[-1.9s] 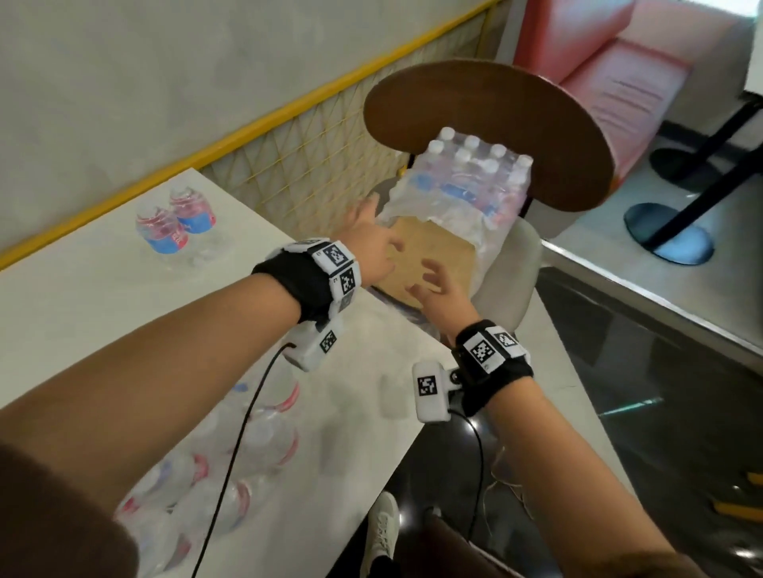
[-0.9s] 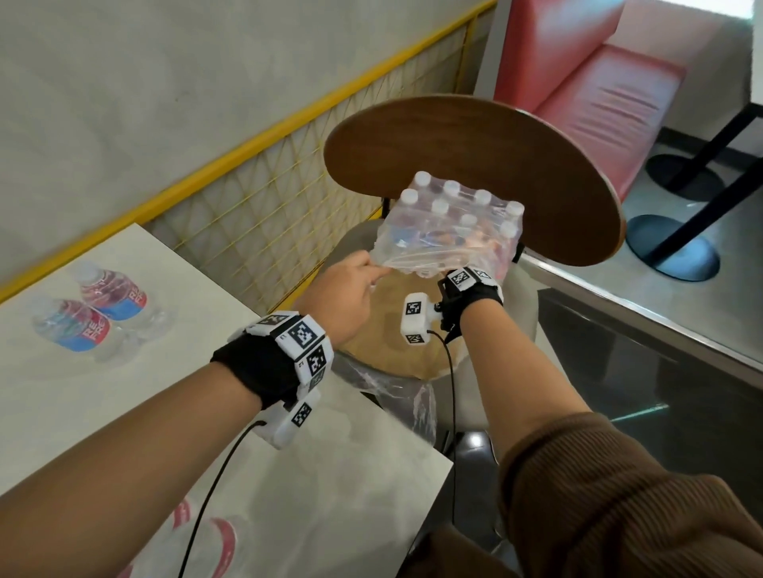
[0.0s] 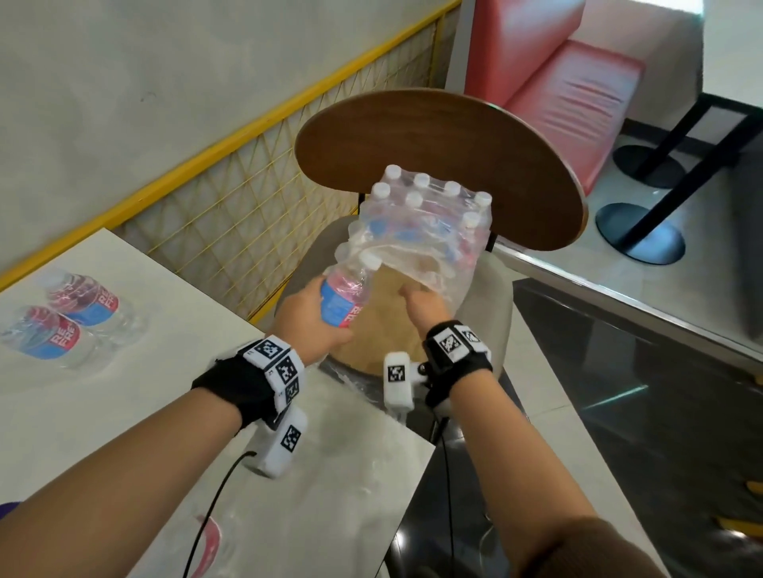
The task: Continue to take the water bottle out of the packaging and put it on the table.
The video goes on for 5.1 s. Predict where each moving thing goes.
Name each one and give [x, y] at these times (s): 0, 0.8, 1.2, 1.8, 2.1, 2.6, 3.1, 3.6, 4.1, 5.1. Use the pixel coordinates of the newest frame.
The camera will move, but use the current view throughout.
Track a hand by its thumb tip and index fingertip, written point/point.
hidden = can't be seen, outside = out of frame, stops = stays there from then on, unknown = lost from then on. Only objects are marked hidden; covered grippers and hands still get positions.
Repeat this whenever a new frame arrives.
small water bottle with pink and blue label: [343, 296] [338, 296] [302, 317] outside hidden hidden outside outside stops
small water bottle with pink and blue label: [463, 248] [454, 245] [379, 322] [314, 553] outside outside outside outside outside outside
left hand: [353, 335]/[340, 299] [343, 337]/[341, 291] [328, 356]/[313, 306] outside/[193, 498] outside outside outside outside outside outside
right hand: [403, 289]/[404, 288] [424, 311]/[432, 295] [364, 317]/[369, 319] outside/[282, 551] outside outside outside outside outside outside

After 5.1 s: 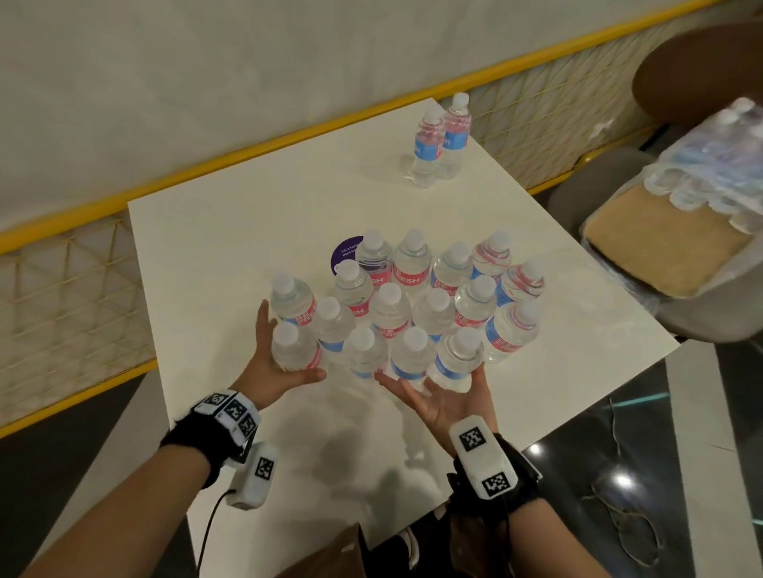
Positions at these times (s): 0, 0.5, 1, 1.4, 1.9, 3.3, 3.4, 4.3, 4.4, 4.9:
clear plastic bottle packaging with cardboard base: [685, 209] [685, 209] [685, 209] [685, 209] [698, 207] [717, 222] stops
small water bottle with pink and blue label: [297, 348] [311, 329] hidden hidden hidden hidden hidden hidden hidden hidden
small water bottle with pink and blue label: [747, 161] [747, 161] [747, 161] [747, 161] [747, 161] [709, 213] [695, 212] [675, 196] [678, 207] [653, 275]
small water bottle with pink and blue label: [717, 148] [717, 148] [717, 148] [717, 148] [717, 148] [717, 148] [717, 148] [745, 202] [756, 207] [714, 318]
left hand: [329, 376]/[270, 298] [336, 373]/[284, 287] [560, 224]/[568, 180] [719, 220]/[714, 207] [688, 180]/[688, 181] [736, 244]/[729, 200] [729, 233]/[716, 198] [713, 213]/[693, 186] [715, 228]/[695, 201] [678, 320]/[690, 266]
right hand: [473, 345]/[406, 352] [480, 346]/[419, 372] [729, 267]/[693, 268] outside outside/[759, 192] [741, 194]/[744, 183] [732, 222]/[729, 195] [713, 207]/[713, 212] [720, 219]/[730, 204] [693, 351]/[667, 309]

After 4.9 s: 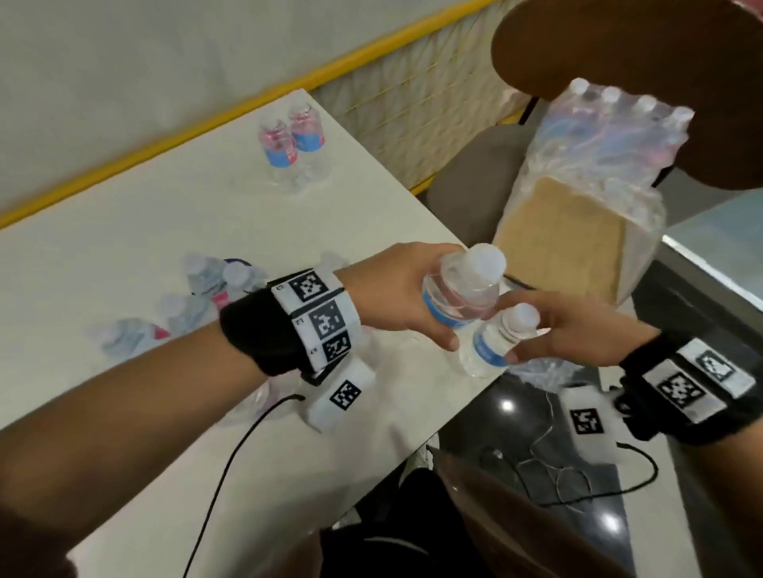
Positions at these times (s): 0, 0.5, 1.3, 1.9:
small water bottle with pink and blue label: [459, 290] [152, 493] [195, 454] [163, 471]
small water bottle with pink and blue label: [495, 340] [323, 461] [272, 452] [233, 452]
left hand: [463, 346]/[477, 282] [157, 570]/[200, 467] [212, 491]/[204, 434] [102, 543]/[100, 505]
right hand: [505, 362]/[481, 320] [347, 474]/[322, 428] [292, 427]/[305, 426] [352, 409]/[359, 415]

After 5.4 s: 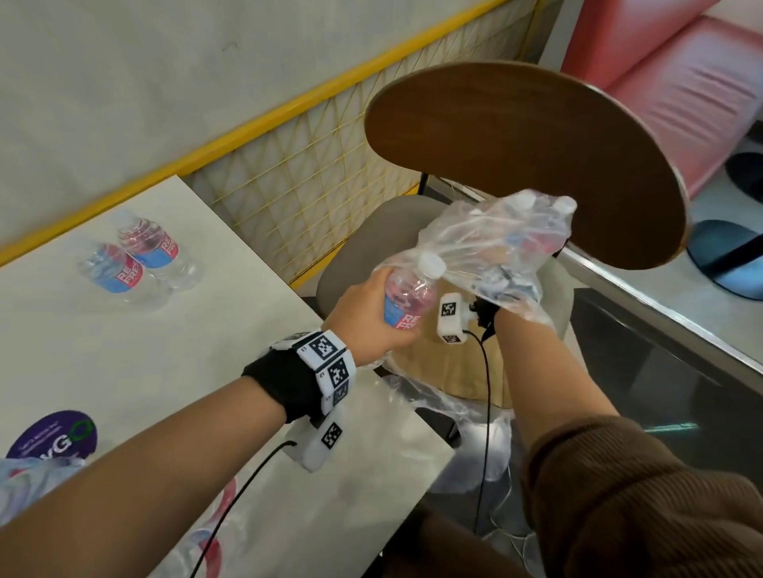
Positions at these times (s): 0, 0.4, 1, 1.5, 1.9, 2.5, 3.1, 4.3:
small water bottle with pink and blue label: [407, 298] [405, 299] [353, 355] outside outside outside outside outside
small water bottle with pink and blue label: hidden hidden hidden [391, 441] outside outside outside outside
left hand: [423, 331]/[408, 270] [419, 336]/[405, 271] [373, 396]/[367, 320] outside outside outside outside [329, 567]/[329, 511]

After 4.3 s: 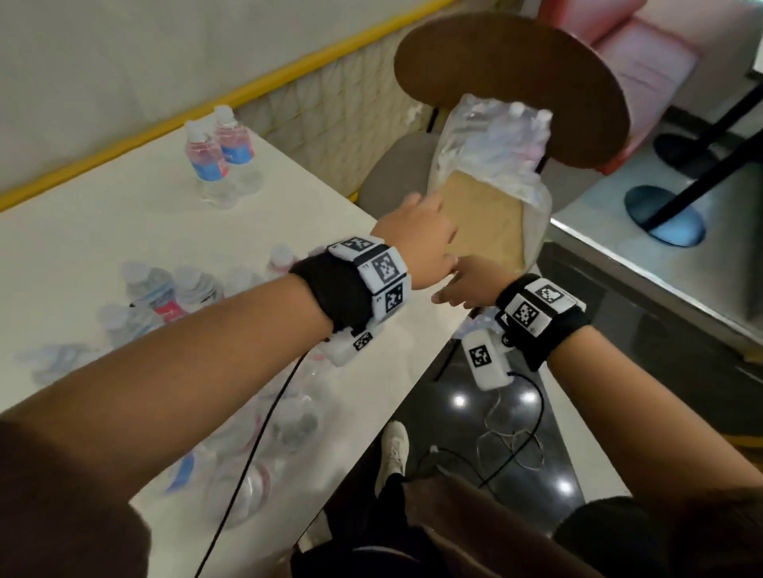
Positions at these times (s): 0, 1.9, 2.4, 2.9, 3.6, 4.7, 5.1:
clear plastic bottle packaging with cardboard base: [491, 185] [483, 191] [478, 193] [477, 209] [469, 185] [476, 180] [477, 179]
small water bottle with pink and blue label: [505, 137] hidden hidden [456, 228] [451, 224] [433, 217] [410, 221]
small water bottle with pink and blue label: [533, 144] [533, 144] [533, 144] [533, 144] [533, 144] [518, 132] [479, 199]
left hand: [457, 253]/[446, 240] [447, 164]/[471, 157] [445, 154]/[458, 156] [461, 176]/[449, 189] [489, 202]/[461, 137] [455, 217]/[443, 146] [435, 213]/[424, 190]

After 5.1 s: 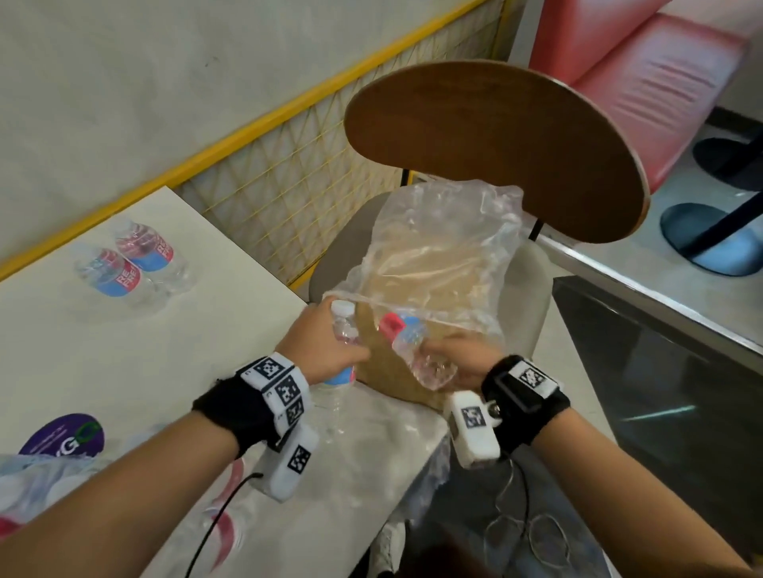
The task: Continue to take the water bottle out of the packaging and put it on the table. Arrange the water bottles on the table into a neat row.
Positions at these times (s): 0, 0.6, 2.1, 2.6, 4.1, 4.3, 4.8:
clear plastic bottle packaging with cardboard base: [435, 280] [469, 247] [479, 243] stops
small water bottle with pink and blue label: [341, 352] [425, 372] [266, 448] [266, 448] [126, 348] [129, 331] [133, 317]
small water bottle with pink and blue label: [414, 346] [522, 331] outside outside [144, 336] [122, 311] [121, 294]
left hand: [366, 350]/[354, 316] [461, 370]/[452, 333] [157, 452]/[169, 407] [157, 508]/[176, 447] [96, 327]/[93, 320] [111, 317]/[104, 299] [102, 311]/[111, 283]
right hand: [410, 357]/[402, 366] [515, 327]/[511, 331] [299, 430]/[309, 398] [235, 475]/[258, 430] [206, 294]/[196, 278] [179, 273]/[166, 256] [167, 268]/[167, 246]

